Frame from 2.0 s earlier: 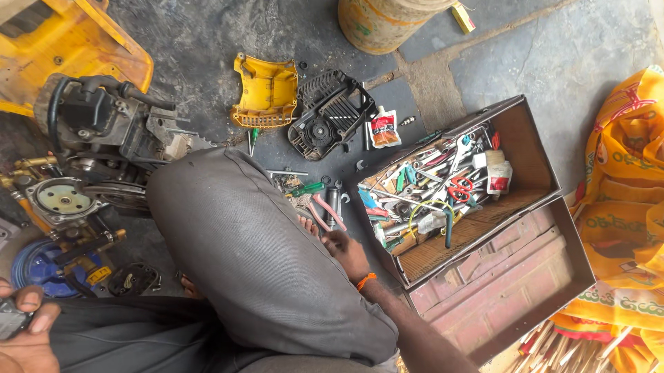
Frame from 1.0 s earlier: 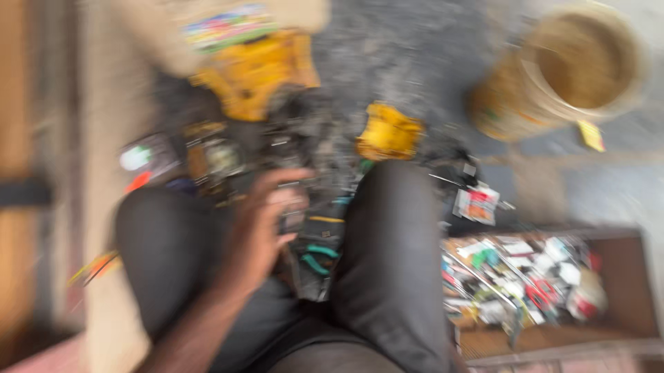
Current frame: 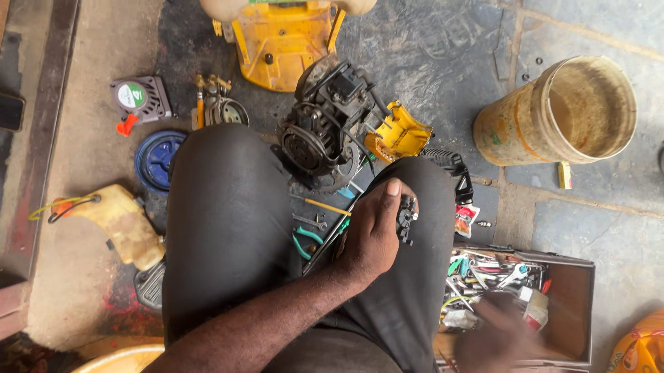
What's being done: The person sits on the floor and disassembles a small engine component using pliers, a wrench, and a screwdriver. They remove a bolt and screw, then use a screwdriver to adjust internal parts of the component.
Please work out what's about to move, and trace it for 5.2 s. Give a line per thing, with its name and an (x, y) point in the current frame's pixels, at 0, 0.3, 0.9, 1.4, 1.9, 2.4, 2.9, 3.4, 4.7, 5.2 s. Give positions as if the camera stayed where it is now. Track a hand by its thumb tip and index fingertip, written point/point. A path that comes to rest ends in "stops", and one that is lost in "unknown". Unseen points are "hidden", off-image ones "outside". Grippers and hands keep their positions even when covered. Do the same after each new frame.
silver open-ended wrench: (579, 326) (596, 359) (461, 270) (450, 263) (440, 258) (444, 258) (448, 258) (451, 259) hidden hidden
left hand: (392, 183)/(409, 209) (389, 184)/(407, 211) (395, 186)/(411, 211) (393, 187)/(408, 212) (396, 187)/(411, 212) (397, 191)/(408, 212) (396, 189)/(408, 211) (398, 188)/(411, 211) (402, 192)/(411, 208) (406, 191)/(414, 197)
right hand: (456, 286)/(459, 285) (498, 312)/(501, 303) (453, 290)/(453, 283) (459, 307)/(448, 295) (452, 303)/(460, 293) (508, 309)/(516, 297) (467, 283)/(476, 271) (460, 294)/(462, 288) (484, 306)/(491, 290) (507, 301)/(521, 281)

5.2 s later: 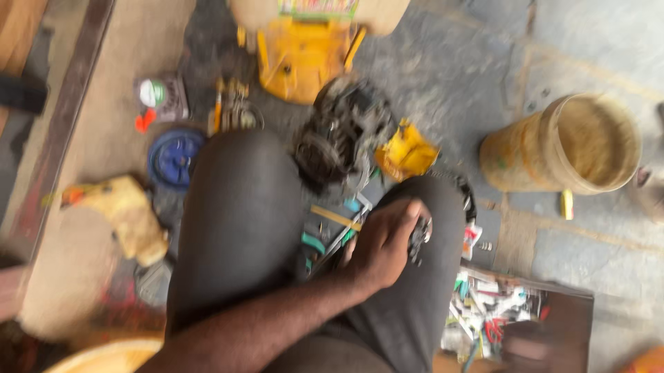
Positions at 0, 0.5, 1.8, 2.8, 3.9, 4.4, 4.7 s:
small dark metal carburetor: (419, 238) (427, 242) (366, 259) (369, 263) stops
silver open-ended wrench: hidden (589, 295) (394, 264) (368, 288) (365, 290) (361, 298) (360, 297)
left hand: (416, 205)/(422, 212) (426, 217)/(424, 233) (356, 220)/(381, 241) (352, 224)/(382, 250) (358, 228)/(383, 251) (356, 239)/(383, 256) (356, 239)/(382, 254)
right hand: (506, 325)/(522, 305) (537, 319)/(528, 307) (378, 279)/(387, 252) (351, 304)/(392, 267) (353, 303)/(391, 269) (350, 308)/(385, 280) (351, 308)/(390, 276)

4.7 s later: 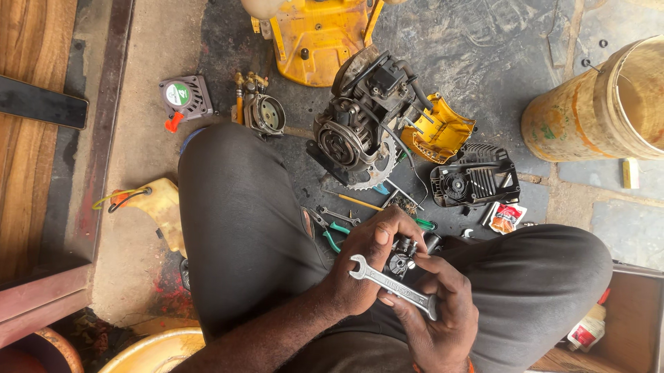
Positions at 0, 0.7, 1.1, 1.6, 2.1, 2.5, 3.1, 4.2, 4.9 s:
small dark metal carburetor: (402, 258) (332, 170) (330, 185) (348, 209) (357, 199) (369, 207) (353, 203) (366, 215) (366, 216)
left hand: (383, 231)/(414, 244) (353, 178)/(352, 171) (338, 177)/(346, 175) (340, 179)/(358, 188) (354, 187)/(372, 185) (373, 211)/(386, 192) (382, 194)/(384, 197) (388, 211)/(386, 206) (388, 216)/(386, 209)
right hand: (385, 297)/(425, 265) (424, 225)/(431, 225) (385, 221)/(386, 215) (367, 197)/(368, 200) (367, 216)/(371, 210) (379, 240)/(376, 232) (416, 213)/(409, 201) (406, 212)/(399, 217) (401, 215)/(393, 222)

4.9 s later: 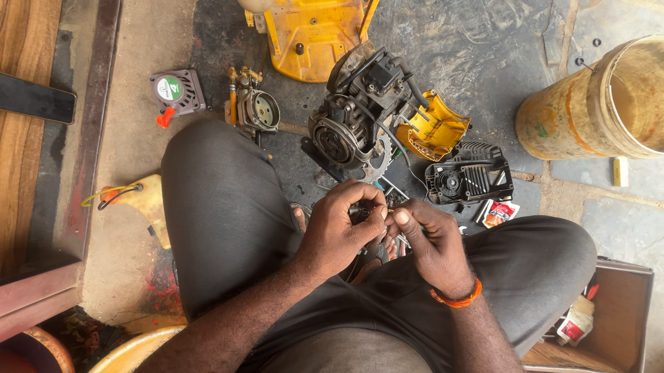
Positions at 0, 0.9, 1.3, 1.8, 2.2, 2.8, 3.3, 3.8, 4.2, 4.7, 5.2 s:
small dark metal carburetor: (361, 213) (352, 241) (351, 245) (355, 245) (348, 239) (340, 229) (329, 251) (332, 258) (333, 256) (330, 258) (337, 247)
small brass carburetor jet: (390, 211) (387, 215) (388, 222) (395, 218) (385, 205) (370, 194) (365, 209) (360, 222) (361, 219) (358, 222) (370, 213)
small green-handled screwdriver: (399, 148) (399, 148) (399, 148) (399, 148) (399, 148) (399, 148) (399, 148) (408, 159) hidden hidden hidden
left hand: (384, 214)/(382, 207) (378, 214)/(384, 215) (374, 215)/(383, 223) (381, 215)/(389, 223) (373, 206)/(379, 208) (360, 198)/(365, 200) (350, 213)/(355, 218) (352, 225)/(354, 232) (353, 222)/(357, 225) (351, 223)/(355, 224) (355, 211)/(358, 214)
right hand: (397, 213)/(388, 220) (386, 228)/(402, 220) (380, 235)/(401, 222) (392, 227)/(404, 218) (540, 219)/(560, 204) (514, 229)/(524, 205) (391, 178)/(407, 156) (382, 176)/(396, 155) (404, 219)/(413, 202) (405, 216)/(410, 202) (410, 219)/(410, 207)

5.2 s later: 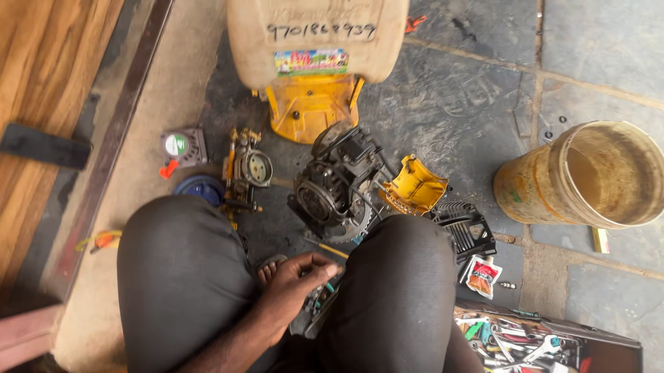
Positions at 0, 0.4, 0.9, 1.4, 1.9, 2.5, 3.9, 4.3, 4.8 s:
small dark metal carburetor: (314, 303) (323, 297) (342, 312) stops
small brass carburetor jet: (347, 270) (357, 263) (381, 283) (389, 289) (387, 283) stops
small green-handled screwdriver: hidden hidden (471, 320) (427, 310) (421, 302) (408, 304) (390, 313) (391, 313) (382, 314)
left hand: (333, 267)/(338, 271) (342, 265)/(353, 267) (368, 283)/(380, 284) (375, 285)/(386, 292) (373, 281)/(383, 285) (375, 285)/(383, 289) (372, 284)/(382, 293) (371, 283)/(380, 291) (371, 283)/(378, 288)
right hand: (397, 276)/(397, 263) (448, 284)/(444, 270) (481, 319)/(534, 303) (446, 307)/(485, 293) (461, 296)/(472, 295) (439, 315)/(439, 292) (418, 328)/(428, 301) (420, 325)/(428, 302) (416, 327)/(421, 303)

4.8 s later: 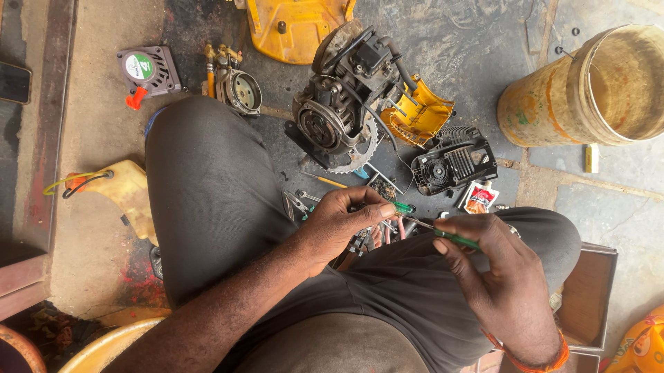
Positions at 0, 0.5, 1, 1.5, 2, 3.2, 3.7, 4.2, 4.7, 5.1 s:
small green-handled screwdriver: (448, 235) (446, 233) (444, 235) (431, 215) (419, 223) (412, 224) (410, 225) (405, 225) stops
right hand: (440, 249)/(446, 226) (435, 251)/(450, 224) (438, 249)/(440, 224) (436, 222)/(431, 206) (392, 226)/(403, 213) (403, 227)/(400, 212) (399, 226)/(400, 213) (393, 225)/(394, 213) stops

